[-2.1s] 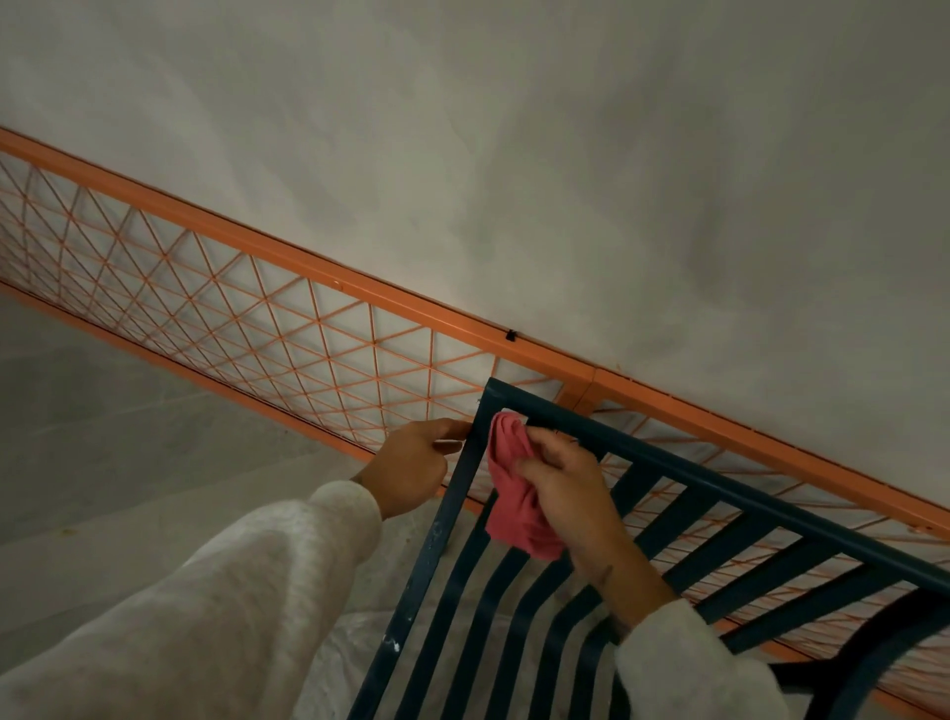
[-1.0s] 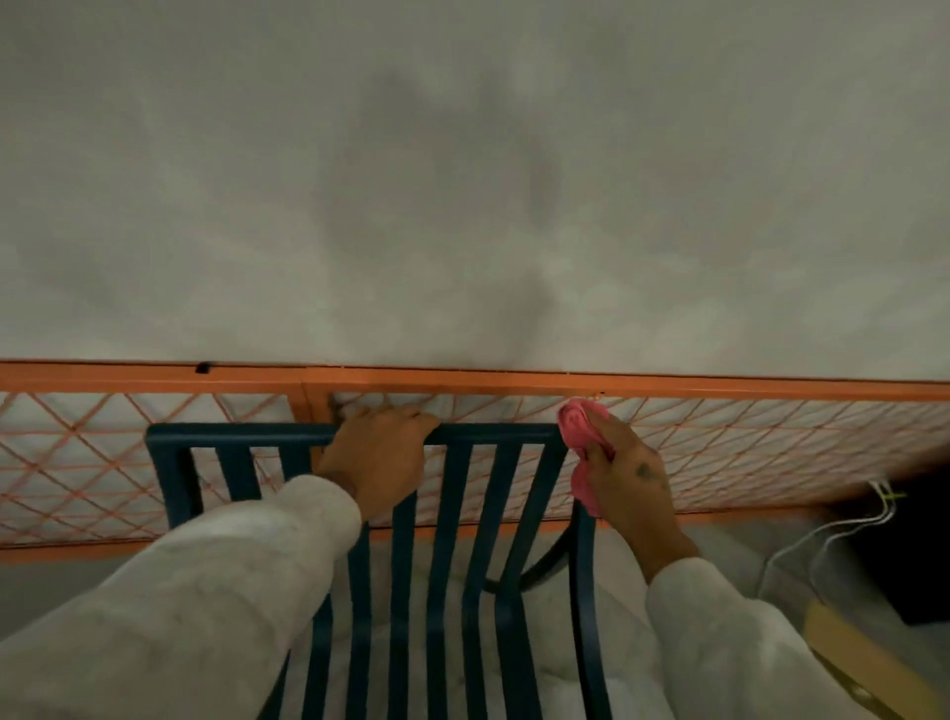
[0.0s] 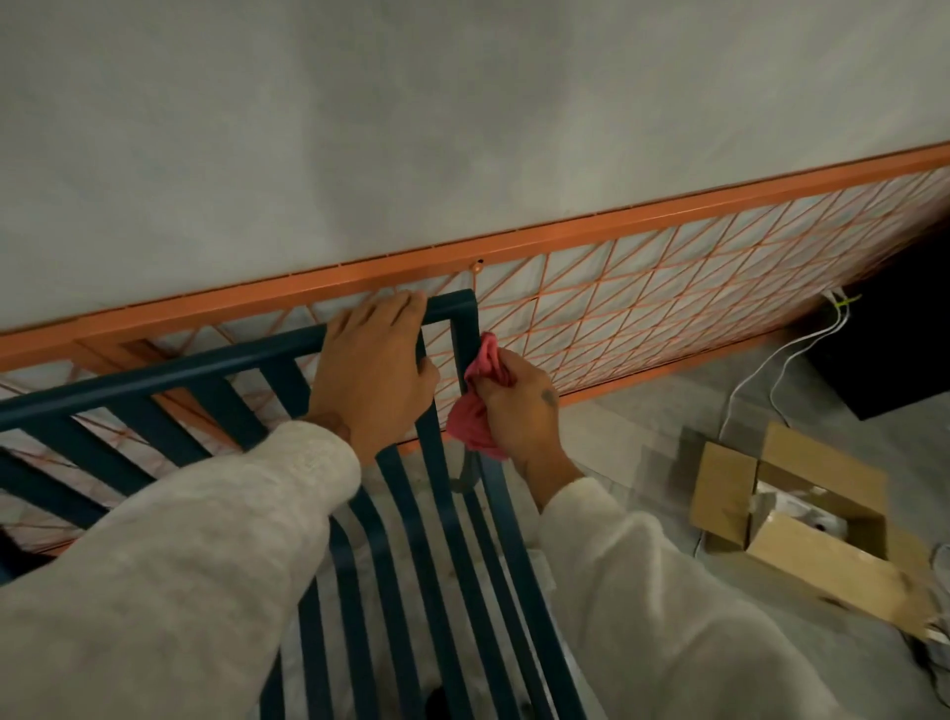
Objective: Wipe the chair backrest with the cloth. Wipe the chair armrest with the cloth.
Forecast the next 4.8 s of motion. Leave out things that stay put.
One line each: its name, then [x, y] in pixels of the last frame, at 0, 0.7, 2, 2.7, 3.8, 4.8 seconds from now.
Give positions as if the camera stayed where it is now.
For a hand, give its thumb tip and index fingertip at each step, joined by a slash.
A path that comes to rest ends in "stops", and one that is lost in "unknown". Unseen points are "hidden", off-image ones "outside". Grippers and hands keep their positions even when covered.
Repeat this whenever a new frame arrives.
pink cloth: [475, 401] [472, 376] [559, 693] outside outside outside
left hand: [431, 354]/[419, 288] [426, 360]/[419, 284] [442, 707]/[443, 644] outside outside outside
right hand: [486, 377]/[471, 374] [479, 384]/[471, 348] [554, 676]/[530, 674] outside outside outside

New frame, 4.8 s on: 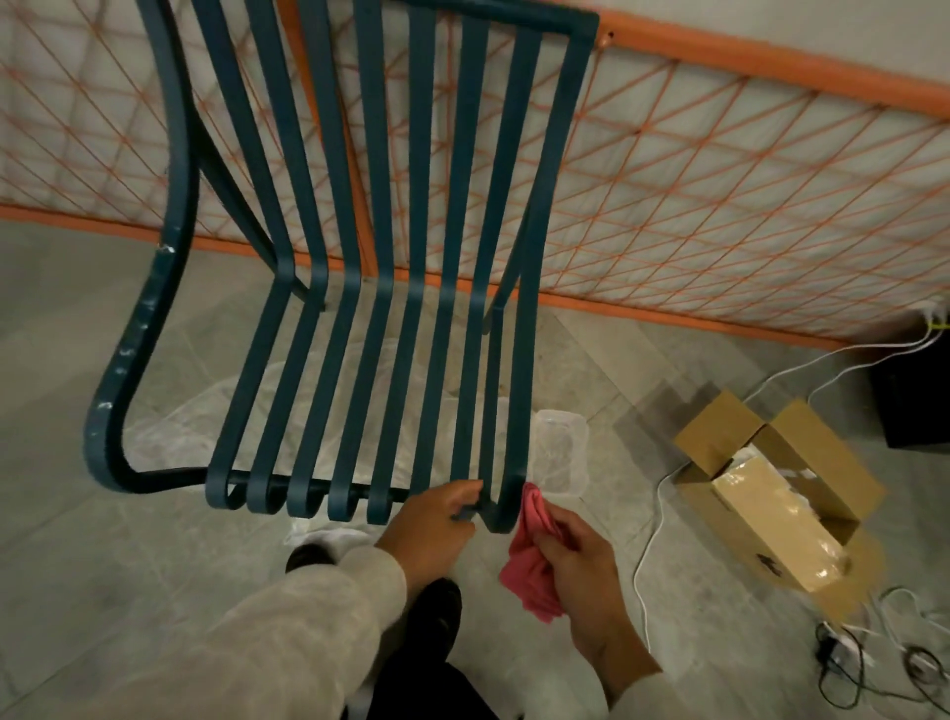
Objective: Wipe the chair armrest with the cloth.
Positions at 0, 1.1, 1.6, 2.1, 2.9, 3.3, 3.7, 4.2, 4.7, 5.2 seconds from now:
pink cloth: [533, 557] [20, 500] [78, 414] [76, 396] [86, 451] [65, 397] [134, 376] [98, 391] [93, 358] [113, 330]
left hand: [470, 519]/[486, 477] outside [38, 512]/[88, 451] [32, 506]/[86, 447] [43, 493]/[93, 458] [31, 498]/[88, 452] [27, 446]/[73, 394] [39, 446]/[83, 391] [37, 456]/[84, 410] [76, 449]/[91, 419]
right hand: [541, 524]/[528, 509] [33, 469]/outside [80, 442]/[56, 403] [84, 412]/[62, 380] [121, 493]/[49, 458] [66, 434]/[66, 419] [131, 353]/[130, 328] [95, 368]/[86, 347] [97, 362]/[72, 340] [117, 329]/[96, 315]

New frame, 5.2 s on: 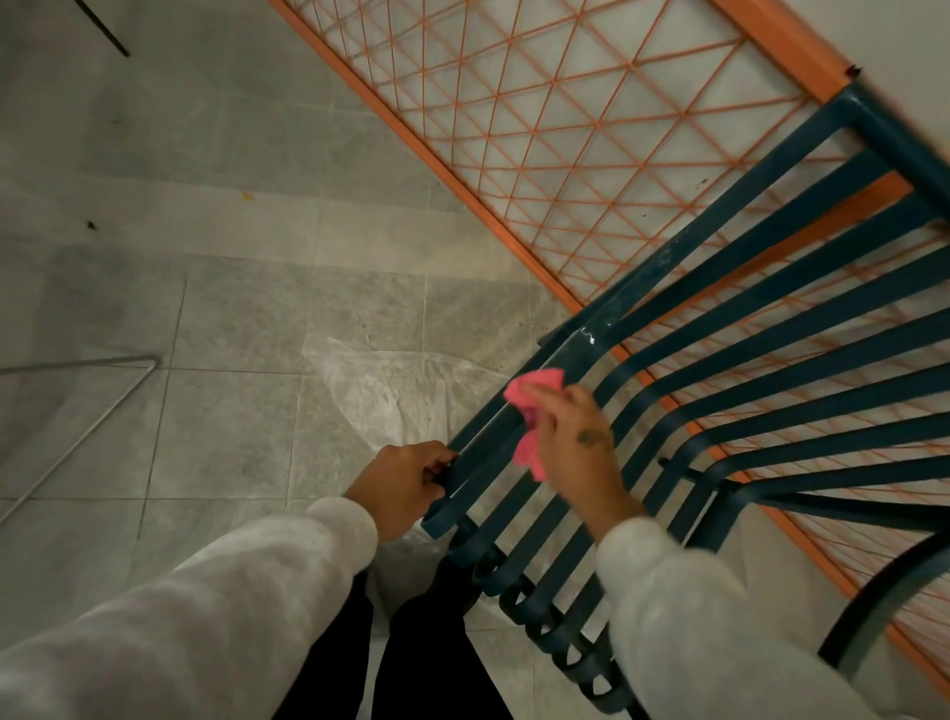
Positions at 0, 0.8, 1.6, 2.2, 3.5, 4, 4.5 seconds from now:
pink cloth: [533, 408] [541, 344] [625, 400] [849, 100] [653, 270] [596, 374] [557, 389]
left hand: [438, 487]/[455, 460] [458, 474]/[466, 449] [539, 400]/[540, 376] [552, 377]/[558, 354] [547, 377]/[552, 356] [544, 382]/[551, 365] [513, 406]/[531, 381]
right hand: [539, 412]/[525, 382] [546, 376]/[549, 349] [633, 385]/[615, 359] [829, 131]/[850, 69] [668, 259]/[640, 242] [590, 361]/[576, 333] [555, 387]/[542, 355]

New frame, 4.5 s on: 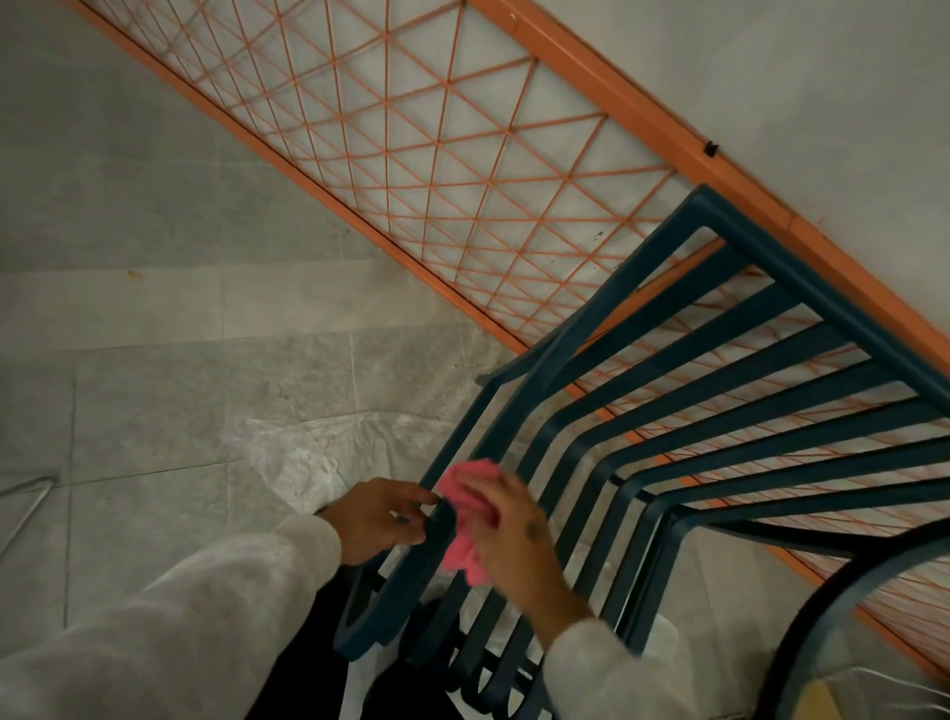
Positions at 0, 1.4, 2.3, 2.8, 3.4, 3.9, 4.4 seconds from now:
pink cloth: [468, 512] [503, 452] [432, 547] [444, 586] [505, 467] [542, 405] [472, 547]
left hand: [425, 537]/[443, 500] [464, 482]/[476, 457] [461, 490]/[469, 468] [460, 487]/[471, 467] [469, 484]/[491, 441] [466, 486]/[493, 443] [461, 488]/[478, 454]
right hand: [465, 510]/[448, 477] [500, 455]/[504, 427] [425, 585]/[414, 551] [446, 567]/[434, 548] [515, 454]/[516, 437] [558, 389]/[566, 370] [468, 532]/[466, 519]

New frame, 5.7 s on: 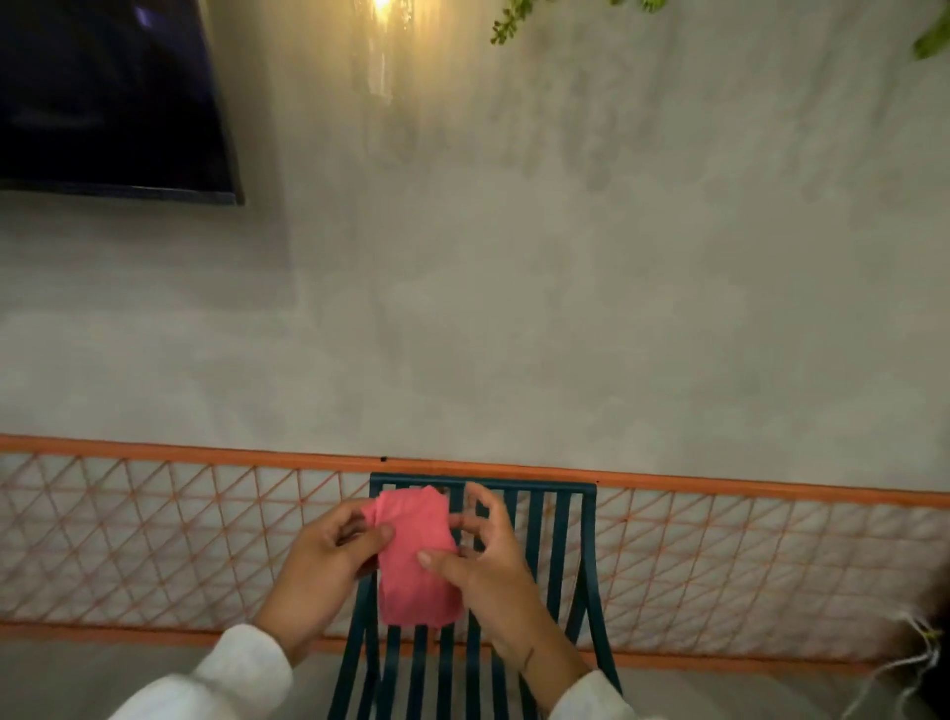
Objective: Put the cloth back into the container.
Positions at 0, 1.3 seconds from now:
pink cloth: [414, 555] [798, 697]
left hand: [392, 531]/[397, 513] outside/[776, 691]
right hand: [416, 557]/[453, 493] [805, 694]/[796, 685]

